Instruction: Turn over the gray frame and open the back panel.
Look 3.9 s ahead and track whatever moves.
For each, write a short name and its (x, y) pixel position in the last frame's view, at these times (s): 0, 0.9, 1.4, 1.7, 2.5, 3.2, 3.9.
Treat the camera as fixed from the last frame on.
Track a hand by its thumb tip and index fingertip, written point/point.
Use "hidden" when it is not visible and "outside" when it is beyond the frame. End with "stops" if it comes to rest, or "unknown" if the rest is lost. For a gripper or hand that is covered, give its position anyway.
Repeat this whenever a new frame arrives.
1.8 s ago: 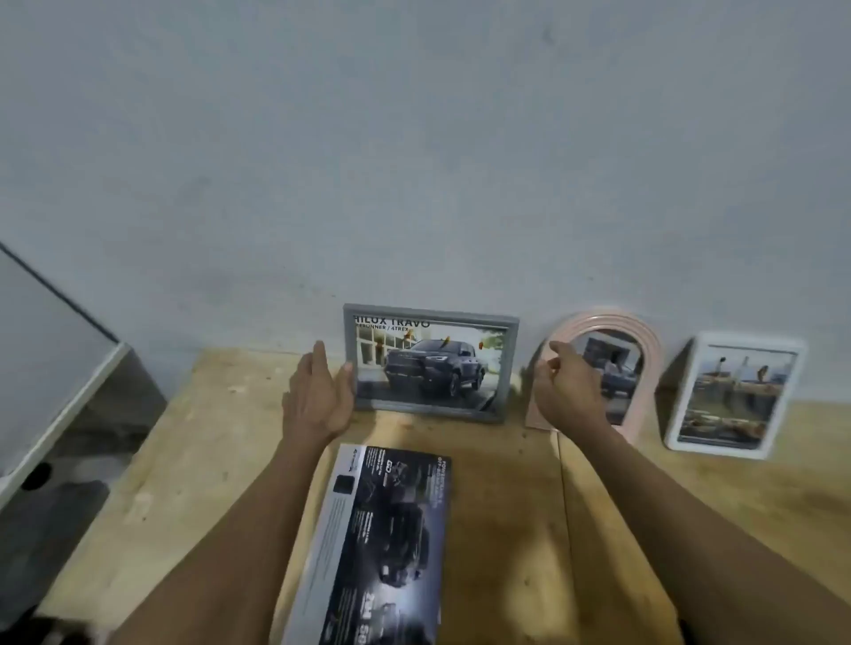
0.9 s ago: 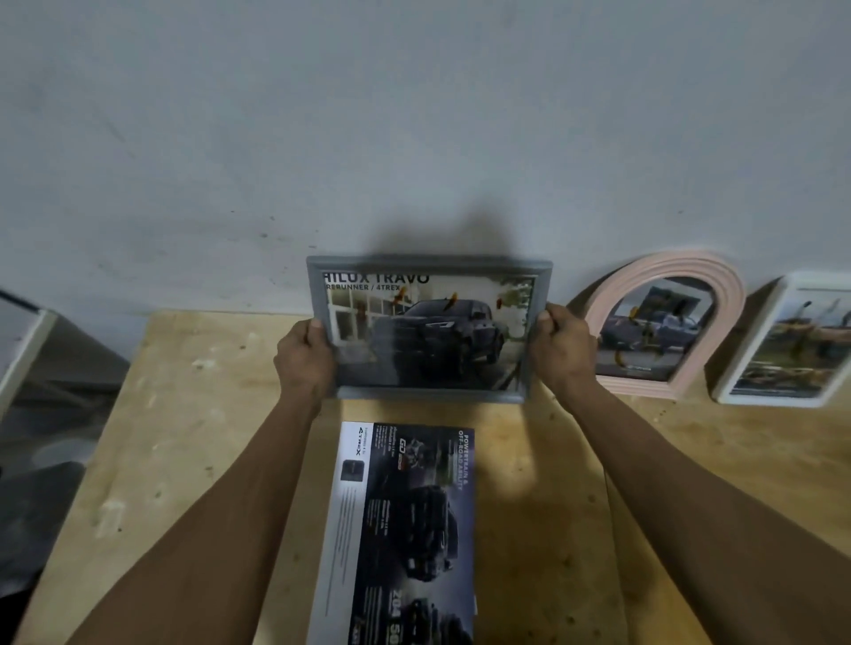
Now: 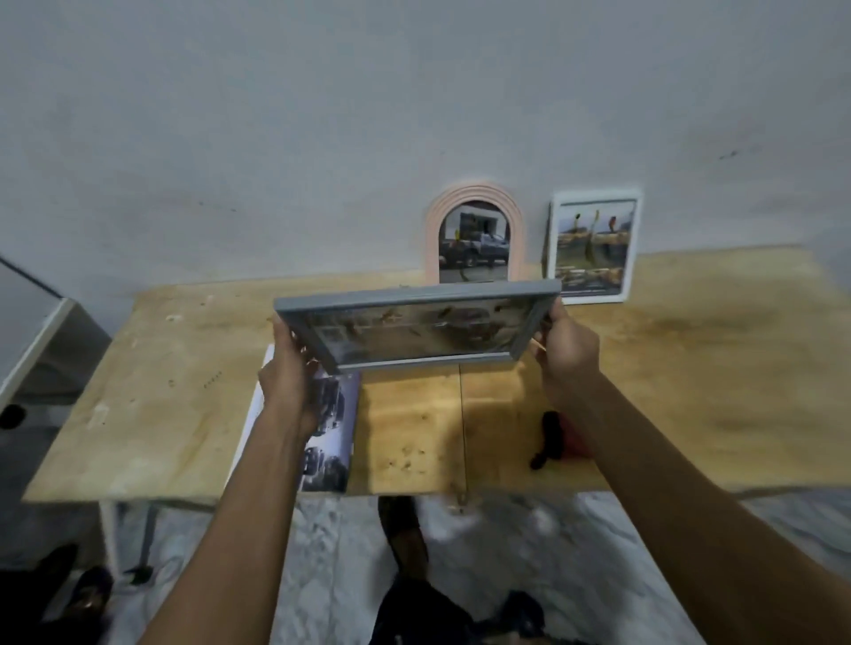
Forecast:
gray picture frame: (419, 327) (432, 414) (440, 423) (442, 419) stops
stained brown back panel: hidden (431, 412) (439, 421) (442, 417) (443, 415) (446, 417) (459, 419)
Hilux truck picture sheet: (419, 332) hidden hidden hidden hidden hidden (436, 437)
left hand: (283, 310)/(323, 332) (353, 424)/(342, 405) (375, 438)/(357, 423) (385, 440)/(374, 431) (421, 465)/(387, 395) (421, 465)/(386, 394) (428, 461)/(372, 395)
right hand: (545, 296)/(527, 319) (526, 423)/(522, 410) (516, 411)/(516, 408) (520, 420)/(512, 414) (523, 433)/(528, 428) (506, 427)/(522, 427) (516, 425)/(533, 427)

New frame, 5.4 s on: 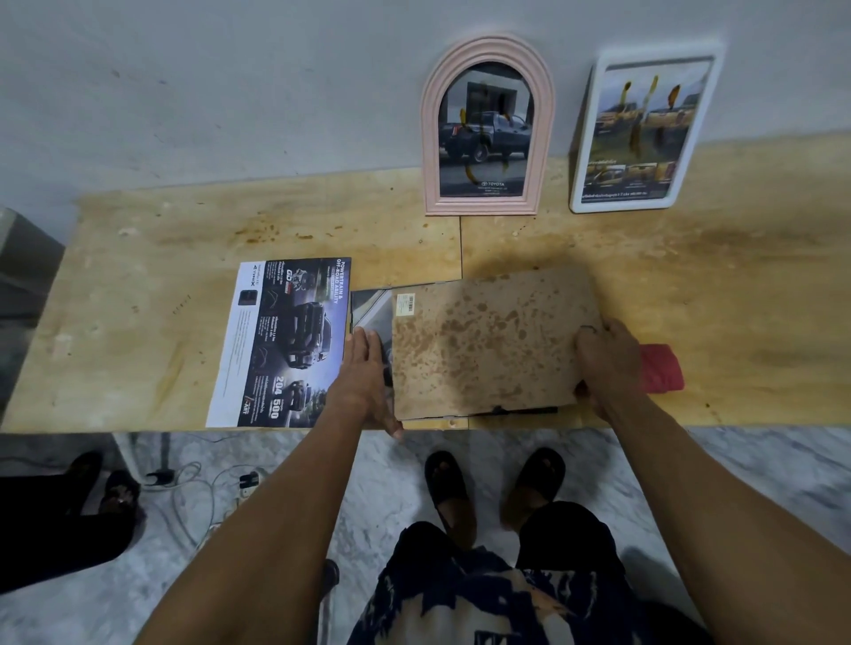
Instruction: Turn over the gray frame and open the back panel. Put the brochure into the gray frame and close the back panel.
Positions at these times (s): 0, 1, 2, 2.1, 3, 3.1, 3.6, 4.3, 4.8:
stained brown back panel: (495, 343) (497, 313) (630, 291) (630, 290) (641, 277) stops
Hilux truck picture sheet: (374, 319) (374, 319) (374, 319) (374, 319) (374, 319) (374, 319) (458, 332) (430, 336) (433, 331)
left hand: (407, 434)/(366, 325) (399, 289)/(404, 307) (588, 282)/(595, 274) (586, 290)/(602, 275) (590, 274)/(563, 265) (557, 277)/(536, 269) (391, 359)/(385, 359) (392, 362)/(374, 344) (396, 354)/(371, 343)
right hand: (588, 332)/(593, 318) (627, 333)/(618, 332) (757, 276)/(769, 269) (759, 274)/(765, 266) (692, 279)/(702, 254) (658, 276)/(668, 250) (524, 352)/(524, 338) (504, 351)/(525, 323) (503, 302)/(507, 296)

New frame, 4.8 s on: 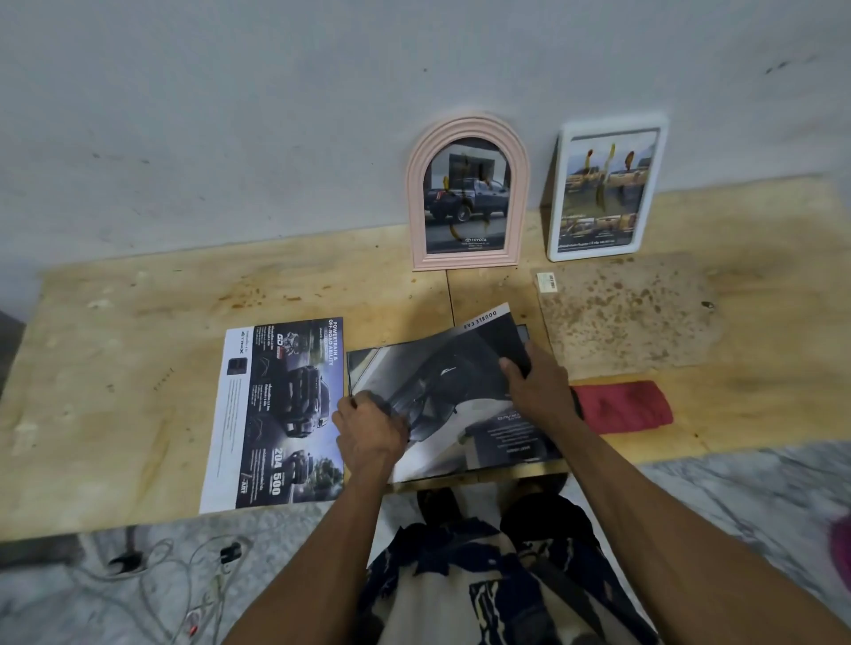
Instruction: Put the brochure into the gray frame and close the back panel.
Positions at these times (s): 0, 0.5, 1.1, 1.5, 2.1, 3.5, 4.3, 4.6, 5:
Hilux truck picture sheet: (448, 398) (446, 393) (353, 420) (282, 448) (130, 453) (131, 423) stops
left hand: (401, 414)/(373, 404) (375, 387)/(359, 412) (273, 504)/(265, 524) (174, 524)/(138, 544) (51, 465)/(41, 458) (120, 412)/(117, 409) (224, 417)/(212, 418) (225, 418)/(218, 421) (203, 422)/(210, 419)
right hand: (505, 358)/(506, 350) (515, 362)/(516, 358) (437, 431)/(436, 426) (335, 475)/(337, 464) (167, 440)/(167, 426) (249, 414)/(256, 396) (295, 424)/(316, 398) (307, 419)/(332, 391) (298, 390)/(315, 396)

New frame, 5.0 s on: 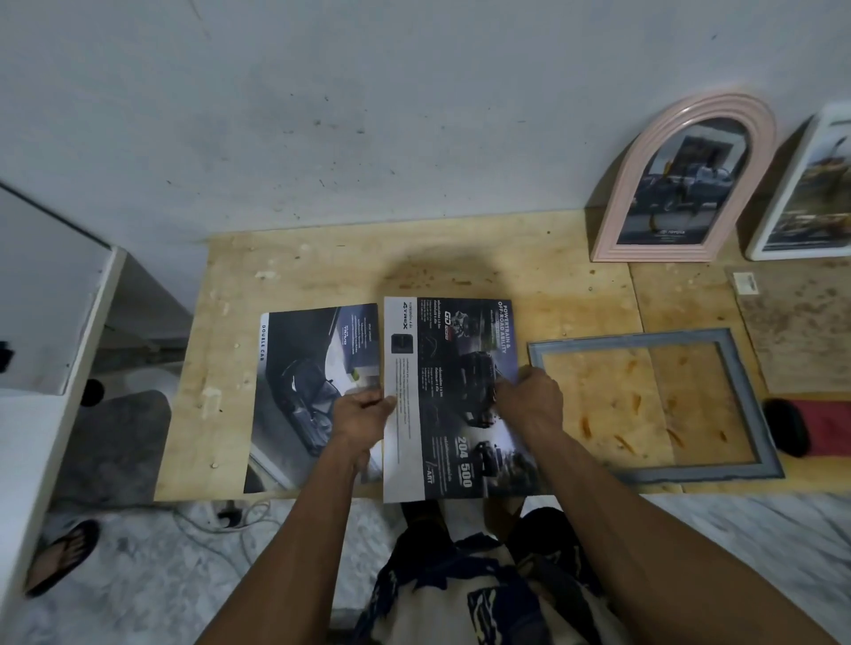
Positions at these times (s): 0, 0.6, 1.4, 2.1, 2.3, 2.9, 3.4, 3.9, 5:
purple and white car brochure: (456, 396) (473, 352) (621, 399) (679, 435) (668, 420) (653, 408) (643, 406) (640, 407) (624, 412)
left hand: (394, 404)/(397, 400) (397, 380)/(393, 376) (538, 420)/(540, 400) (599, 463)/(562, 433) (591, 448)/(565, 421) (575, 440)/(552, 408) (571, 435)/(550, 412) (581, 435)/(551, 410) (842, 356)/(808, 356)
right hand: (497, 381)/(506, 387) (544, 357)/(534, 366) (732, 424)/(735, 412) (792, 455)/(796, 426) (775, 443)/(778, 418) (764, 430)/(771, 419) (754, 431)/(739, 394) (745, 434)/(743, 411) outside

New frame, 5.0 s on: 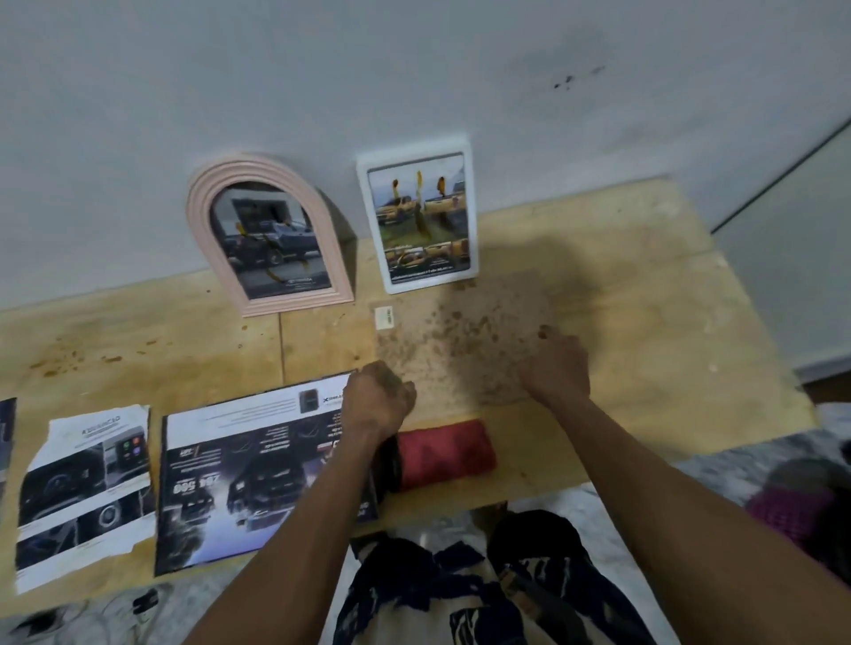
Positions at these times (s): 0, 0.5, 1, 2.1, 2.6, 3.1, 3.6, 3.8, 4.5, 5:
gray picture frame: (263, 472) (263, 472) (263, 472) (282, 461) (279, 464) (277, 464) (272, 467) (270, 468) (262, 471) (262, 471)
stained brown back panel: (468, 344) (470, 347) (423, 378) (316, 454) (318, 453) (293, 455) (282, 458) (279, 461) stops
purple and white car brochure: (263, 472) (263, 472) (263, 472) (215, 471) (211, 472) (198, 469) hidden hidden hidden hidden
left hand: (412, 390)/(396, 391) (424, 360)/(415, 372) (345, 385)/(318, 395) (160, 525)/(159, 515) (167, 521)/(156, 511) (166, 522)/(158, 513) (148, 520)/(157, 510) (171, 507)/(162, 513) (239, 514)/(204, 468) (234, 543)/(203, 466)
right hand: (526, 358)/(538, 338) (546, 327)/(560, 319) (476, 338)/(507, 337) (321, 455)/(391, 394) (347, 447)/(391, 401) (314, 448)/(365, 405) (298, 453)/(362, 419) (299, 464)/(361, 415) (287, 484)/(301, 418) (316, 490)/(275, 437)

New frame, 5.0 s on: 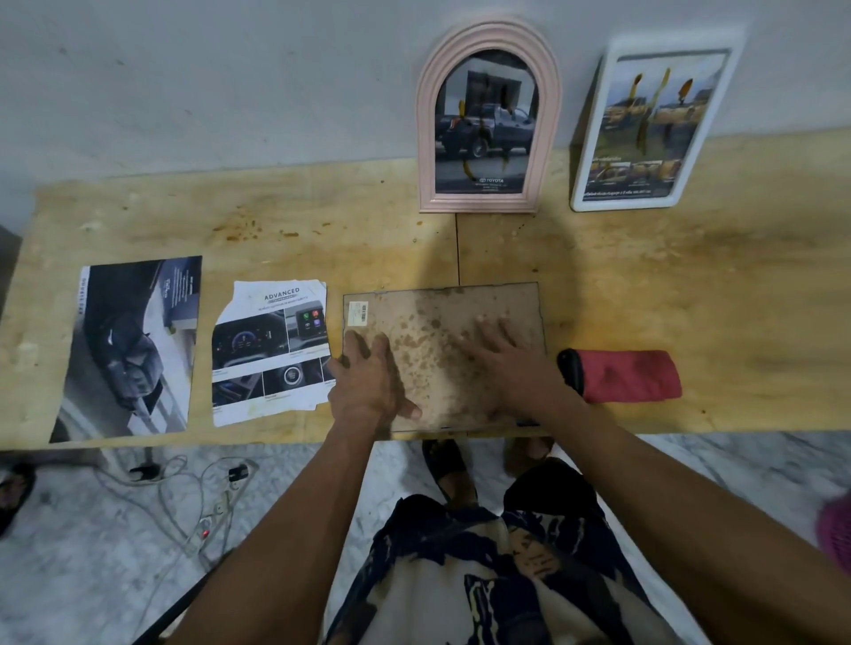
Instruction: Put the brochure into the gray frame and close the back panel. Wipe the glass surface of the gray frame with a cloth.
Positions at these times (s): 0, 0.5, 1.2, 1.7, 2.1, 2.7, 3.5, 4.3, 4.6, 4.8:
gray picture frame: (444, 360) (444, 360) (441, 358) (437, 323) (426, 268) (429, 325) (423, 352) (444, 354) stops
stained brown back panel: (444, 359) (444, 359) (441, 356) (437, 316) hidden hidden hidden hidden hidden hidden
purple and white car brochure: hidden hidden hidden hidden hidden (427, 329) (423, 354) (444, 355) stops
red cloth with black end: (621, 375) (621, 375) (621, 375) (621, 375) (621, 375) (621, 375) (621, 375) (621, 375) (638, 374) (640, 370)
left hand: (421, 418)/(388, 345) (416, 416)/(381, 336) (402, 395)/(347, 396) (333, 332)/(326, 331) (243, 245)/(290, 280) (281, 280)/(301, 300) (322, 348)/(322, 338) (347, 363)/(341, 343) stops
right hand: (491, 387)/(461, 330) (498, 410)/(476, 349) (520, 400)/(537, 363) (548, 300)/(546, 313) (576, 227)/(574, 249) (549, 273)/(549, 258) (518, 361)/(521, 327) (574, 342)/(596, 340) (600, 362)/(631, 355) (617, 365)/(626, 357)

